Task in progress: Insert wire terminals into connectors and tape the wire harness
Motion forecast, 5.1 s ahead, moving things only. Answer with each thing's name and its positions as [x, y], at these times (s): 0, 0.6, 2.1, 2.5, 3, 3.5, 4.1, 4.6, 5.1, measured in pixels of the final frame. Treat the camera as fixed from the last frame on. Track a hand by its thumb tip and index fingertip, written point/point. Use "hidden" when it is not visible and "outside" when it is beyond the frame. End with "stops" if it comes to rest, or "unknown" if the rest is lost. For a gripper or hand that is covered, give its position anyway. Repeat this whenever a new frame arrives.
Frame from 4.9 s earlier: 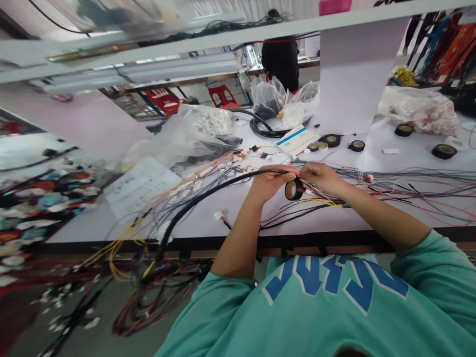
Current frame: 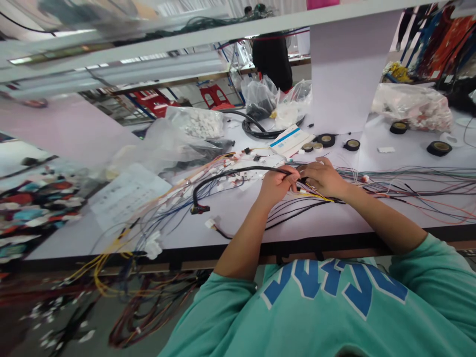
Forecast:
wire harness with black connector: [296, 178] [302, 173] [306, 175] [301, 177] [302, 181] [310, 176] [309, 179] stops
black tape roll: [305, 181] [300, 183] [304, 188] [304, 193] [314, 187] [306, 187] [310, 192] [310, 190] [315, 181]
left hand: [298, 173]/[296, 180] [302, 167]/[302, 166] [306, 172]/[306, 175] [310, 179]/[303, 184] [308, 178]/[304, 181] [312, 176]/[311, 177] [315, 181]/[311, 178] [315, 180]/[308, 179] [313, 180]/[308, 180]
right hand: [306, 179]/[297, 179] [302, 182]/[306, 188] [308, 186]/[305, 188] [308, 187]/[303, 175] [308, 192]/[306, 186] [309, 178]/[307, 183] [309, 183]/[311, 183] unknown

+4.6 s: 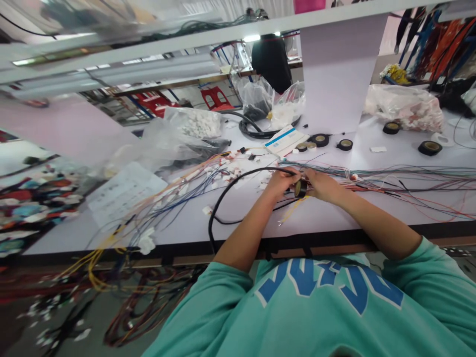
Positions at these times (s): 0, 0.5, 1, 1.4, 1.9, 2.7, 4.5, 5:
wire harness with black connector: [299, 176] [300, 178] [305, 179] [301, 176] [302, 182] [294, 178] [308, 179] [308, 177]
black tape roll: [300, 188] [307, 179] [303, 185] [300, 190] [303, 196] hidden [302, 192] [310, 190]
left hand: [305, 178]/[299, 178] [303, 179]/[299, 179] [305, 180]/[306, 181] [301, 178]/[302, 177] [308, 185]/[303, 184] [306, 184]/[302, 182] [311, 184]/[305, 185] [317, 182]/[309, 184]

